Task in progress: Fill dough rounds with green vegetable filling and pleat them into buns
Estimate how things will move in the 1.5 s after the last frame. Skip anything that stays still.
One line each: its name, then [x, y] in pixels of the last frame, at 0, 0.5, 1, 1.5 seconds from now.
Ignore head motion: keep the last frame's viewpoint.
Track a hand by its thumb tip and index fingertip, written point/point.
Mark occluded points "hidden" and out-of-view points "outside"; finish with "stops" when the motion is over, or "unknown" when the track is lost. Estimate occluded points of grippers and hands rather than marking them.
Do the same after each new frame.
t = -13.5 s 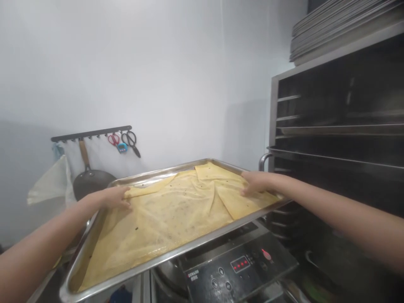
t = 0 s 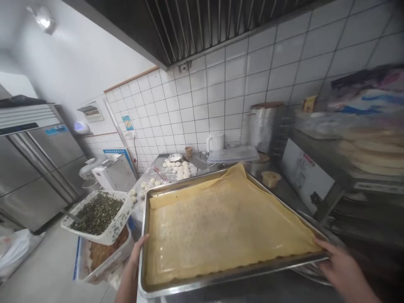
metal baking tray: [227, 231] [229, 213] [225, 213] [225, 213]
yellow tray liner: [227, 229] [225, 206] [208, 201] [201, 194]

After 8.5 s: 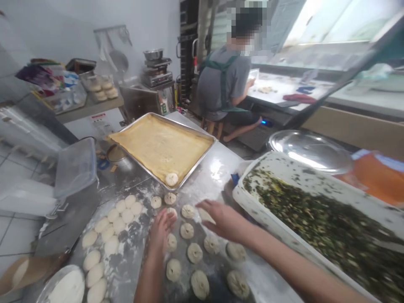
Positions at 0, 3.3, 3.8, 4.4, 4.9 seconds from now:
pleated bun: [187, 211] [187, 211] [189, 201] [203, 137] [203, 139]
left hand: [163, 213]/[165, 208] [152, 262]/[154, 258] unknown
right hand: [214, 232]/[204, 216] [189, 209]/[177, 200] [193, 205]/[183, 196] [200, 142]/[200, 139] [195, 139]/[194, 134]

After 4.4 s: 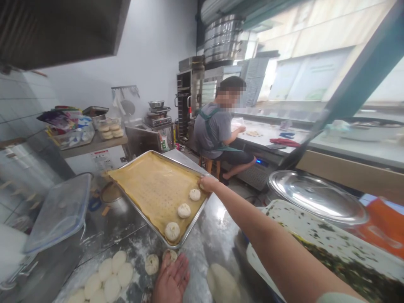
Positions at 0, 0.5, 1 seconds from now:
left hand: [173, 265]/[173, 251] [167, 253]/[170, 251] outside
right hand: [199, 186]/[199, 184] [195, 185]/[194, 179] outside

